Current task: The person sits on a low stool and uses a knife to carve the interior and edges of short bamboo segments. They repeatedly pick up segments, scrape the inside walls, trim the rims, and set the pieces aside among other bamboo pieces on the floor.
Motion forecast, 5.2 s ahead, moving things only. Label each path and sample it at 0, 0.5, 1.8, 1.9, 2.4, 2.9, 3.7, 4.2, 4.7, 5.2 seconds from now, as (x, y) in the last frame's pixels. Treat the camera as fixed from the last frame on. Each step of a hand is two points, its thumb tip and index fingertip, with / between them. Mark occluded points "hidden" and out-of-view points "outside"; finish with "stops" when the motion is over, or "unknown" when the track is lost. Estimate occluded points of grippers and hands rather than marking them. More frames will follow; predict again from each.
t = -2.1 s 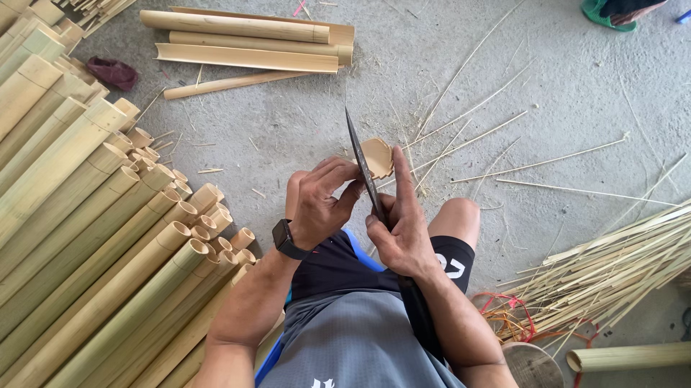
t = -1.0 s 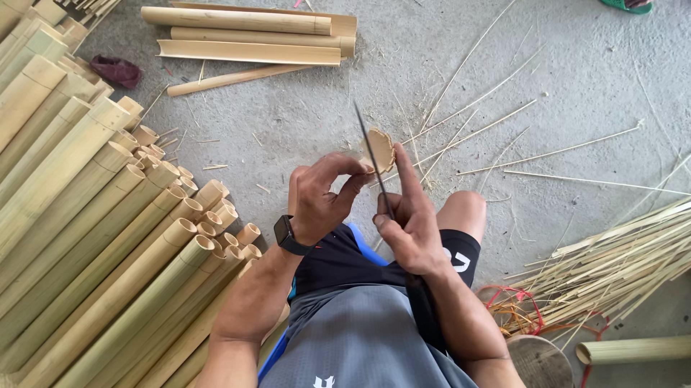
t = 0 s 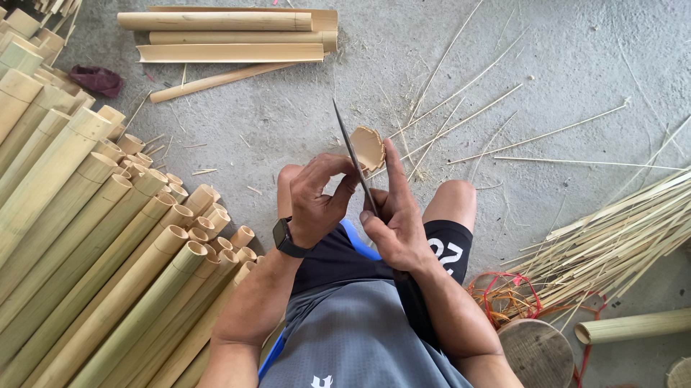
long knife with black handle: (377, 218) (377, 202) (400, 245) (399, 247) (395, 247) (398, 255) (400, 246) (424, 230) (438, 241) (411, 222)
split bamboo segment: (366, 151) (369, 133) hidden hidden (202, 80) stops
hollow bamboo tube: (99, 310) (99, 310) (99, 310) (99, 310) (99, 310) (99, 310) (28, 310) (138, 249) (348, 135) (371, 146)
thin bamboo strip: hidden hidden hidden hidden (436, 6) (461, 108) stops
right hand: (370, 217)/(394, 143) (372, 203)/(390, 136) (377, 218)/(382, 209) (377, 218)/(382, 215) (369, 222)/(372, 225) (367, 225)/(370, 230) (373, 216)/(375, 221) (412, 183)/(404, 184) (421, 218)/(418, 203) (393, 201)/(413, 124)

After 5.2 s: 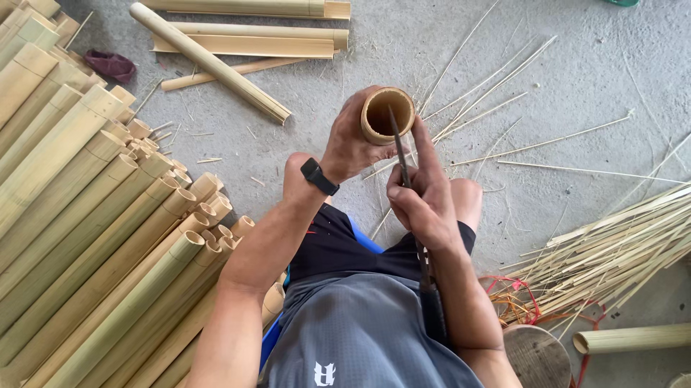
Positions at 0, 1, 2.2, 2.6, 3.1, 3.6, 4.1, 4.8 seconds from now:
long knife with black handle: (413, 216) (406, 210) (394, 214) (392, 211) (397, 208) (388, 208) (388, 210) (383, 213)
hollow bamboo tube: (384, 122) (388, 112) (377, 129) (374, 129) (381, 125) (367, 124) (370, 131) (362, 131)
left hand: (406, 149)/(388, 92) (383, 135)/(382, 108) (372, 157)/(373, 141) (372, 159)/(371, 145) (370, 152)/(369, 144) (361, 147)/(360, 138) (364, 159)/(364, 147) (363, 157)/(360, 148)
right hand: (397, 192)/(420, 119) (386, 189)/(398, 134) (377, 198)/(413, 129) (380, 202)/(411, 130) (384, 196)/(405, 126) (380, 200)/(388, 145) (377, 201)/(403, 130) (366, 190)/(375, 140)

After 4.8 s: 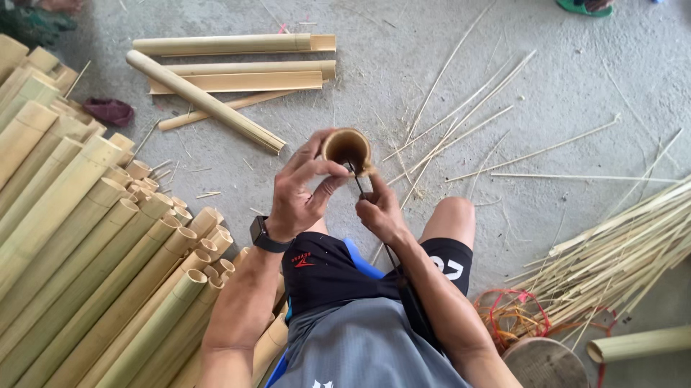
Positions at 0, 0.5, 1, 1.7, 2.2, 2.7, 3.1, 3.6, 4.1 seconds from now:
long knife with black handle: (378, 228) (387, 227) (376, 232) (382, 226) (374, 234) (380, 243) (370, 231) (374, 229) (374, 221)
right hand: (360, 207)/(366, 158) (373, 221)/(389, 152) (367, 220)/(387, 150) (368, 212)/(380, 144) (357, 203)/(366, 184) (362, 225)/(368, 169) (356, 222)/(376, 153) (360, 216)/(381, 148) (358, 201)/(372, 143)

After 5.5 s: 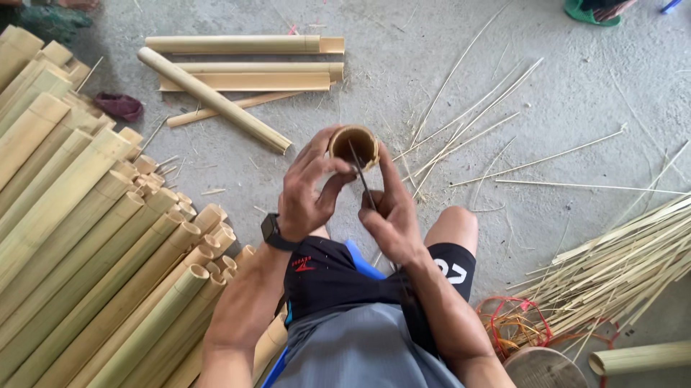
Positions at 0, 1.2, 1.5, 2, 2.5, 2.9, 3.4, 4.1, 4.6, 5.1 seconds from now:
hollow bamboo tube: (353, 151) (353, 157) (354, 164) (346, 151) (350, 157) (354, 159) (360, 151) (351, 140) (367, 140) (339, 107)
left hand: (354, 174)/(345, 166) (355, 182)/(353, 170) (358, 188)/(352, 179) (350, 178)/(345, 169) (352, 183)/(348, 170) (354, 185)/(351, 174) (354, 175)/(351, 168) (365, 168)/(349, 153) (382, 170)/(361, 153) (356, 135)/(342, 118)
right hand: (368, 218)/(384, 147) (366, 219)/(389, 150) (366, 229)/(389, 155) (366, 213)/(378, 151) (364, 221)/(385, 151) (368, 232)/(391, 158) (371, 217)/(392, 143) (362, 194)/(370, 153) (360, 183)/(363, 171) (370, 198)/(373, 149)

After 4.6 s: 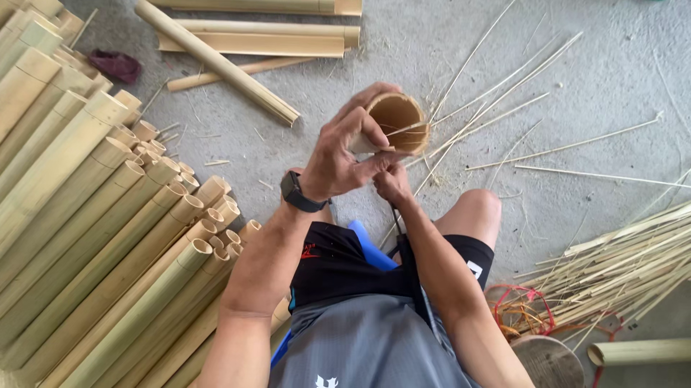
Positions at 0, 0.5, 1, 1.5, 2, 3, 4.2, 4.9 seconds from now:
long knife with black handle: (397, 216) (402, 215) (404, 225) (397, 230) (407, 220) (396, 225) (394, 226) (400, 230)
hollow bamboo tube: (387, 129) (357, 91) (386, 147) (381, 151) (388, 141) (378, 150) (377, 143) (382, 151)
left hand: (402, 162)/(380, 143) (375, 123)/(360, 103) (385, 175)/(381, 160) (379, 178)/(380, 163) (386, 174)/(381, 162) (378, 177)/(375, 165) (372, 168)/(368, 159) (380, 180)/(381, 163)
right hand: (371, 170)/(374, 157) (384, 188)/(389, 136) (391, 215)/(424, 140) (385, 216)/(417, 143) (388, 216)/(418, 138) (387, 215)/(416, 145) (382, 199)/(400, 147) (387, 219)/(424, 146)

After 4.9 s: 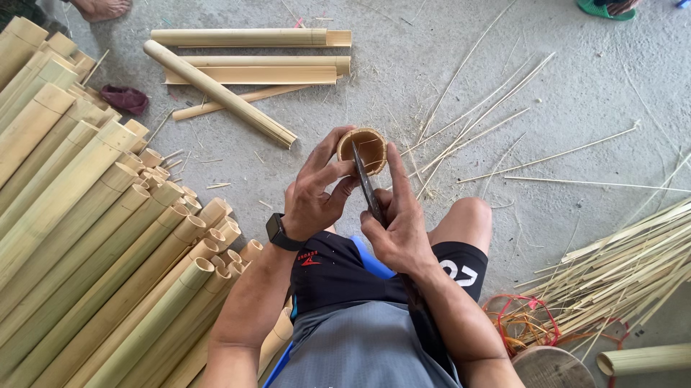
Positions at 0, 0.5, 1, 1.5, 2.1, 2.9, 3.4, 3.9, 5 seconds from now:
right hand: (371, 217)/(400, 147) (371, 218)/(399, 149) (371, 213)/(390, 137) (367, 199)/(376, 152) (372, 216)/(399, 145) (368, 210)/(384, 151) (374, 217)/(398, 147) (370, 219)/(391, 149) (371, 222)/(392, 150)

